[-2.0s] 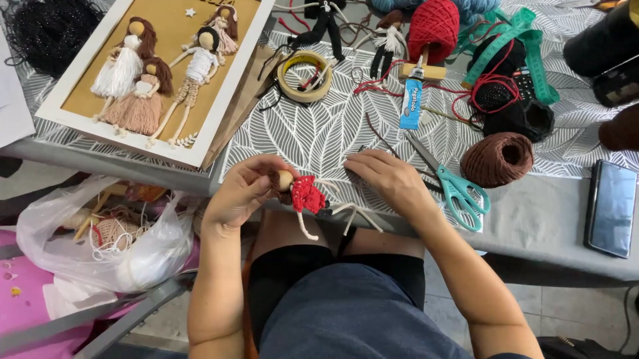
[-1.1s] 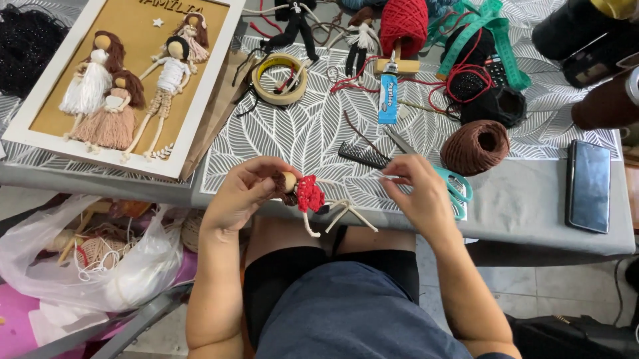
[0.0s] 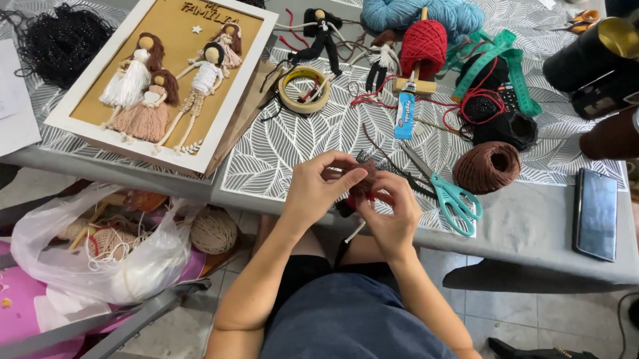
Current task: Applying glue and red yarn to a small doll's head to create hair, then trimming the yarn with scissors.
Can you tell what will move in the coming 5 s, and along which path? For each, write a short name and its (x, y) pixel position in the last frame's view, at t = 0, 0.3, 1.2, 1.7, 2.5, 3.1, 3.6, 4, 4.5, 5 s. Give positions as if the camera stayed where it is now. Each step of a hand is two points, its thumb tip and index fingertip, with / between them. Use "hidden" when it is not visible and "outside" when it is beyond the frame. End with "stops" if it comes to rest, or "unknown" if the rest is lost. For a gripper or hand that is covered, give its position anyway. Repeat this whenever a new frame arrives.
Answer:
small yarn doll with red top and brown hair: (359, 198) (374, 200) (378, 202) (378, 197) (388, 192) (381, 189) (383, 197) stops
left hand: (365, 174)/(358, 164) (364, 186)/(358, 166) (387, 187)/(387, 159) (390, 182)/(388, 156) (402, 194)/(392, 167) (396, 188)/(389, 164) (400, 189)/(398, 163) (403, 198)/(403, 171) stops
right hand: (355, 191)/(372, 187) (375, 186)/(389, 181) (381, 187)/(398, 175) (381, 191)/(400, 170) (395, 181)/(419, 165) (388, 183)/(409, 162) (398, 184)/(411, 161) (401, 193)/(407, 180) (405, 183)/(404, 183) (416, 174)/(411, 177)

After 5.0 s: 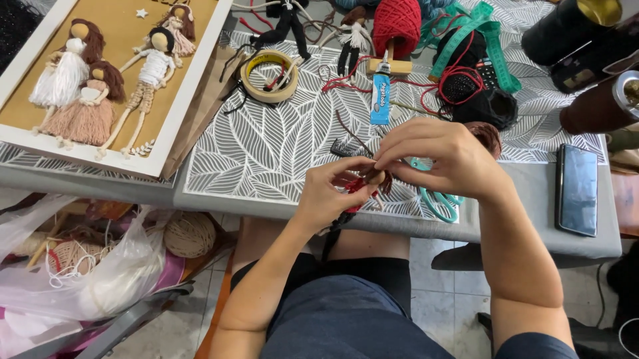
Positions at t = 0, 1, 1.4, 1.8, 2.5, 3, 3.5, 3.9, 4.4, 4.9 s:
left hand: (376, 190)/(374, 162) (369, 186)/(360, 157) (374, 187)/(366, 159) (372, 189)/(364, 160) (373, 189)/(363, 160) (375, 193)/(365, 163) (376, 195)/(366, 165) (380, 197)/(372, 166) (376, 183)/(366, 154) (363, 171)/(363, 156)
right hand: (386, 165)/(381, 168) (372, 177)/(378, 168) (382, 171)/(385, 170) (380, 177)/(385, 168) (379, 183)/(389, 179) (375, 174)/(381, 180) (375, 176)/(384, 185) (379, 179)/(389, 189) (380, 173)/(392, 165) (374, 177)/(387, 171)

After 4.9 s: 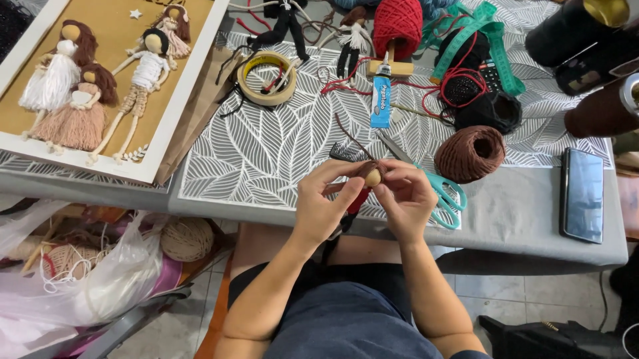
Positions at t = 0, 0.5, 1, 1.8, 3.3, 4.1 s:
small yarn doll with red top and brown hair: (357, 198) (362, 201) (368, 203) (366, 198) (371, 203) (370, 209)
left hand: (365, 178)/(364, 161) (373, 183)/(369, 174) (369, 182)/(370, 183) (363, 173)/(364, 175) (373, 185)/(376, 180) (377, 190)/(377, 186)
right hand: (376, 183)/(389, 176) (373, 188)/(394, 176) (380, 189)/(397, 182) (387, 176)/(389, 174) (392, 182)/(395, 180) (393, 186)/(396, 184)

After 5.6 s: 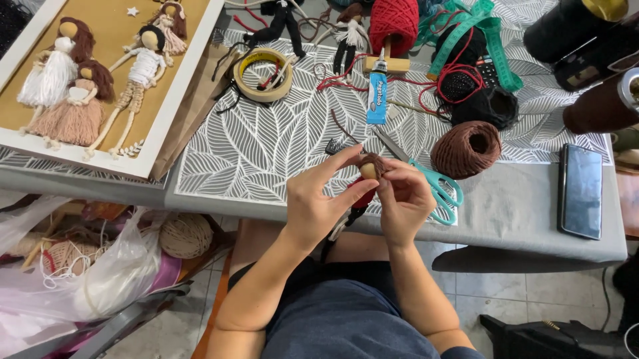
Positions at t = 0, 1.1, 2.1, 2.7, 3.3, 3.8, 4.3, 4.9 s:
small yarn doll with red top and brown hair: (362, 196) (353, 203) stops
left hand: (374, 179)/(358, 148) (365, 185)/(359, 159) (347, 173)/(368, 173) (350, 168)/(371, 174) (350, 169)/(368, 174) (349, 167)/(369, 171) (355, 171)/(362, 156) (360, 172)/(359, 154)
right hand: (377, 175)/(386, 176) (365, 182)/(369, 187) (360, 185)/(365, 179) (376, 186)/(380, 171) (361, 180)/(367, 174) (356, 190)/(368, 173) (365, 194)/(370, 186) (370, 183)/(374, 188)

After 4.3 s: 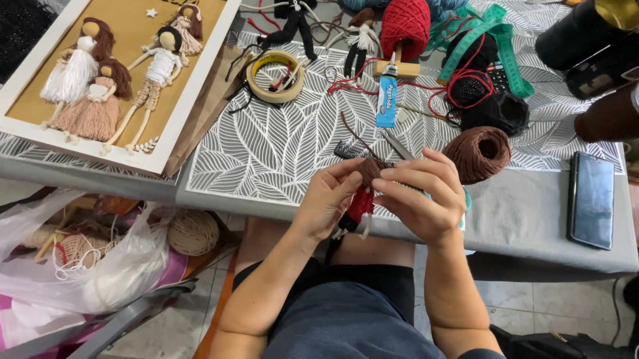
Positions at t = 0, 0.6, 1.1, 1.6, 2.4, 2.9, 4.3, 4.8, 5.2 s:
small yarn doll with red top and brown hair: (360, 203) (361, 202) (361, 202) (360, 199) (359, 201) (356, 203) (344, 194) (341, 190) (354, 191)
left hand: (363, 171)/(370, 158) (367, 173)/(367, 156) (368, 174)/(364, 155) (369, 176)/(362, 154) (369, 188)/(363, 154) (376, 193)/(367, 164) (350, 178)/(344, 153) (354, 174)/(348, 145) (364, 179)/(361, 149)
right hand: (372, 194)/(378, 186) (378, 183)/(382, 189) (379, 181)/(377, 189) (369, 172)/(373, 182) (373, 186)/(386, 180) (385, 193)/(403, 169) unknown

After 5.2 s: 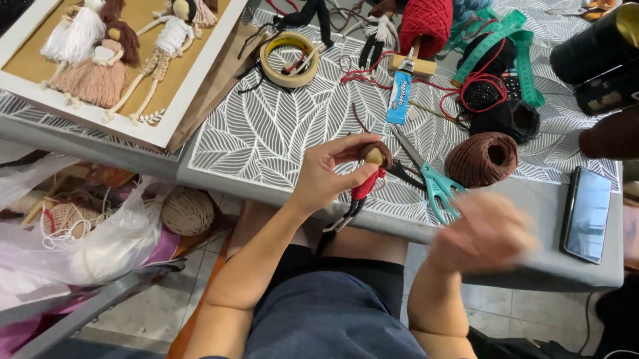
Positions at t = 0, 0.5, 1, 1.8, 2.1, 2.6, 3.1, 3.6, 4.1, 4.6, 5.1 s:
small yarn doll with red top and brown hair: (364, 182) (367, 181) (361, 187) (350, 182) (349, 180) (350, 186) stops
blue glue tube: (400, 94) (400, 94) (400, 94) (394, 92) (450, 63) (492, 156) (455, 164) (438, 161) (436, 158) (437, 157) (432, 165)
left hand: (376, 171)/(376, 141) (377, 165)/(377, 135) (374, 166)/(377, 141) (356, 159)/(357, 136) (352, 157)/(356, 138) (357, 174)/(359, 148) (361, 177)/(358, 148) (363, 178)/(360, 148) (367, 179)/(363, 151) stops
right hand: (508, 241)/(529, 251) (384, 153)/(386, 152) (396, 155)/(400, 131) (392, 85)/(404, 88) (447, 71)/(453, 67) (505, 155)/(509, 147) (433, 167)/(434, 157) (406, 154)/(412, 147) (397, 151)/(401, 146) (398, 151)/(402, 147) (395, 156)/(400, 153)

